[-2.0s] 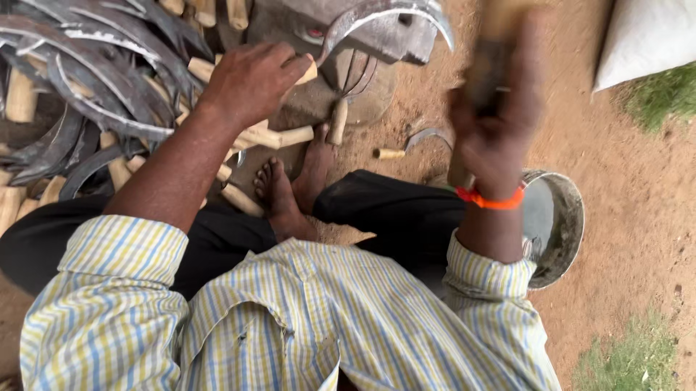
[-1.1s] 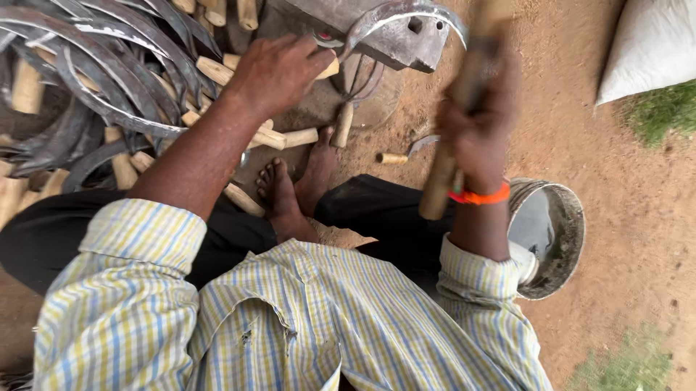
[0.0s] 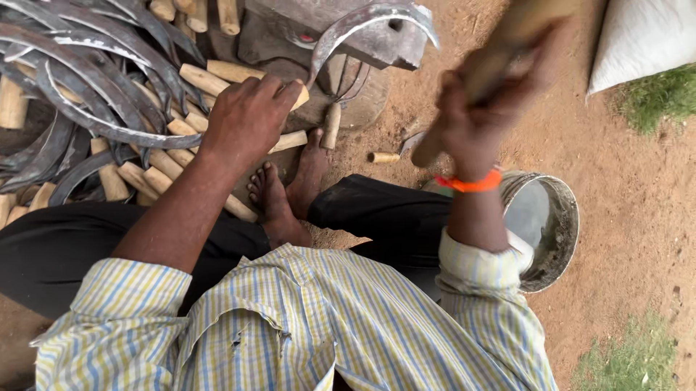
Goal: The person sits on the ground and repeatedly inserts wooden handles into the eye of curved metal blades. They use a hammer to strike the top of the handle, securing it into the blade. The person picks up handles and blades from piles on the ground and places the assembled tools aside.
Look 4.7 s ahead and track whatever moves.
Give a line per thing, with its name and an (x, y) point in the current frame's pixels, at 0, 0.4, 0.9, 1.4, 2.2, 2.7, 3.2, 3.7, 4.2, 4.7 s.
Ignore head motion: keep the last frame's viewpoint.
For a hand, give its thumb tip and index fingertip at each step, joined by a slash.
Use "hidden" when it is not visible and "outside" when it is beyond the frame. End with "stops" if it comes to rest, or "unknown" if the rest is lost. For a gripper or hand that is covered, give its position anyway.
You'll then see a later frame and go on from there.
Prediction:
wooden-handled hammer: (495, 63) (495, 52) (492, 55) (432, 60) (401, 71) (368, 64) (362, 68) (370, 59) (397, 55) (395, 48)
curved sickle with wooden handle: (323, 46) (306, 52) (291, 57) (265, 64) (295, 21) (309, 2) (305, 9) (308, 7) (306, 29) (301, 62)
left hand: (275, 108)/(291, 84) (265, 119)/(276, 93) (255, 135)/(263, 105) (240, 146)/(243, 117) (273, 57)/(279, 47) (296, 39)/(296, 32) (293, 37)/(293, 32) (291, 43)/(294, 44) (278, 71)/(280, 64) (261, 103)/(265, 93)
right hand: (446, 88)/(530, 44) (458, 84)/(528, 40) (452, 80)/(524, 33) (421, 91)/(461, 22) (402, 112)/(427, 37) (381, 90)/(389, 15) (407, 90)/(417, 32) (387, 90)/(408, 11) (387, 95)/(402, 18) (387, 85)/(403, 9)

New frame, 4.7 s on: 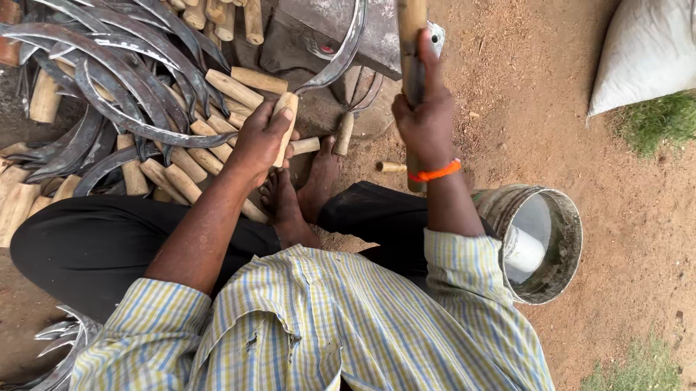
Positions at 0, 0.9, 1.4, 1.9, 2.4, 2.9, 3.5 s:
wooden-handled hammer: (413, 65) (422, 91) (422, 91) (416, 101) (468, 42) (417, 53) (395, 81)
curved sickle with wooden handle: (326, 76) (341, 57) (339, 65) (314, 38) (414, 15) (428, 17) outside
left hand: (289, 112)/(291, 103) (327, 134)/(313, 93) (312, 132)/(303, 100) (286, 90)/(269, 68) (358, 12)/outside (355, 8)/outside (275, 48)/(304, 49)
right hand: (405, 98)/(423, 31) (405, 126)/(435, 72) (403, 127)/(436, 72) (400, 132)/(430, 72) (429, 88)/(484, 16) (404, 92)/(434, 21) (380, 123)/(406, 67)

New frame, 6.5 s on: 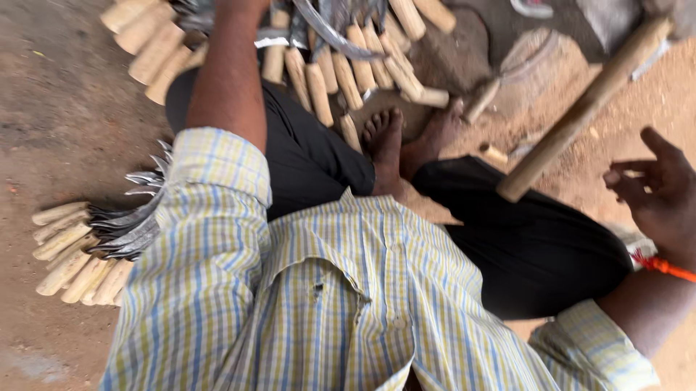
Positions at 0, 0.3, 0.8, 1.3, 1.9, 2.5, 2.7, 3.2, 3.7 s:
curved sickle with wooden handle: (348, 49) (348, 49) (348, 49) (348, 49) (321, 63) (519, 36) (571, 39) (590, 18) outside
left hand: (284, 0)/outside (381, 44)/(366, 47) (434, 66)/(427, 72) (433, 50)/(412, 69) (403, 69)/(396, 65) (512, 8)/(515, 15) (555, 17)/(553, 28) (569, 36)/outside (644, 107)/outside
right hand: (609, 172)/(652, 140) (608, 184)/(646, 149) (589, 203)/(616, 169) (577, 194)/(608, 157) (580, 211)/(597, 177) (572, 212)/(588, 187) (573, 205)/(592, 176) (578, 125)/(617, 101) (551, 98)/(601, 71)

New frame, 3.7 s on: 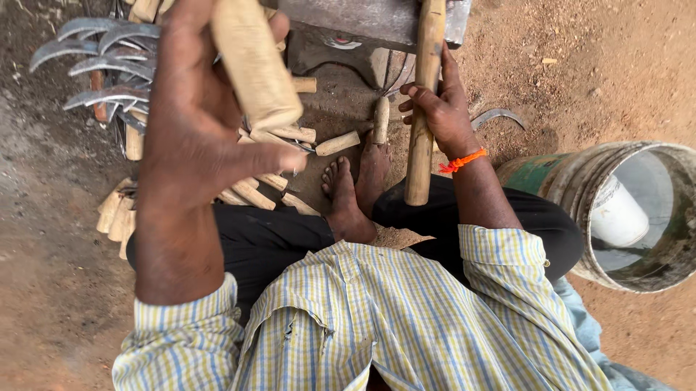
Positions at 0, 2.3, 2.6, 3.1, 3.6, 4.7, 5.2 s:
wooden-handled hammer: (426, 81) outside (456, 81) (421, 80) (413, 85) (410, 82) (556, 49)
curved sickle with wooden handle: (245, 43) outside (264, 46) (321, 68) (320, 64) (288, 37) (329, 17)
left hand: (294, 154)/outside (148, 21)/outside (291, 118)/(265, 78) (337, 144)/(330, 118) (343, 134)/(335, 106) (288, 83)/(326, 80) (338, 55)/(336, 41)
right hand: (414, 91)/(444, 41) outside (447, 120)/(481, 51) (418, 134)/(446, 65) (410, 136)/(437, 68) (407, 130)/(435, 60) (537, 100)/outside

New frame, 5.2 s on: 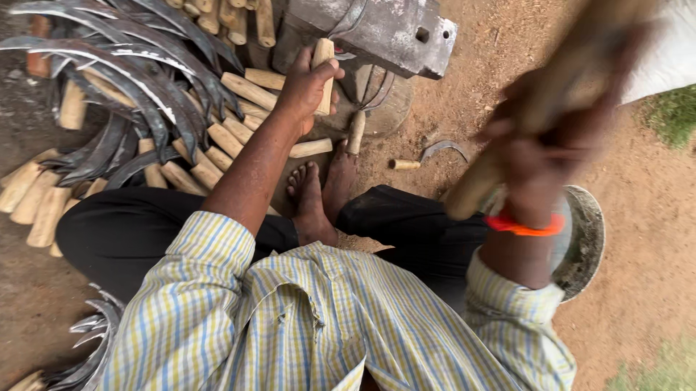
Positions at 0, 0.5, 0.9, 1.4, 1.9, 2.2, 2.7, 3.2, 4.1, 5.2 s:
wooden-handled hammer: (555, 87) (471, 58) (405, 64) (405, 91) (479, 93) (526, 73) (533, 57) (582, 79) (400, 94) (536, 95)
curved sickle with wooden handle: (344, 24) (344, 20) (344, 11) (352, 42) (364, 22) (362, 23) (362, 21) (362, 21) (338, 44) (331, 82)
left hand: (335, 62)/(331, 49) (343, 54)/(335, 36) (339, 58)/(322, 35) (349, 102)/(333, 55) (310, 69)/(313, 53) (310, 65)/(310, 53) (307, 58)/(307, 45) (306, 58)/(315, 37) (347, 112)/(327, 94) (295, 148)/(303, 127)
right hand: (517, 128)/(623, 68) (463, 99)/(496, 40) (407, 109)/(426, 34) (401, 139)/(429, 84) (457, 131)/(492, 93) (485, 84)/(551, 55) (461, 88)/(519, 45) (504, 106)/(604, 64) (396, 141)/(417, 86) (478, 128)/(560, 97)

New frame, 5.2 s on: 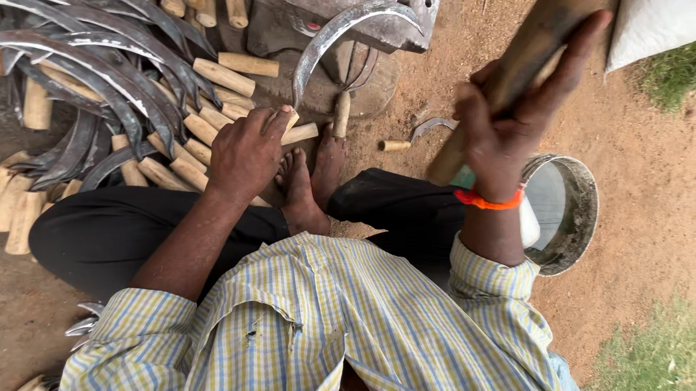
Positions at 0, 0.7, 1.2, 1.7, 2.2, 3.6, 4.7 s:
wooden-handled hammer: (522, 60) (421, 63) (427, 63) (459, 61) (474, 59) (461, 42) (448, 40)
curved sickle with wooden handle: (308, 60) (323, 47) (336, 34) (346, 25) (350, 21) (323, 41) (277, 52)
left hand: (275, 132)/(282, 109) (285, 116)/(297, 89) (298, 108)/(309, 73) (305, 94)/(320, 63) (309, 86)/(326, 57) (287, 112)/(296, 84) (257, 143)/(256, 111)
right hand: (464, 100)/(547, 60) (413, 105)/(435, 30) (419, 106)/(443, 31) (440, 97)/(483, 32) (448, 104)/(498, 39) (441, 89)/(489, 27) (433, 82)/(458, 16)

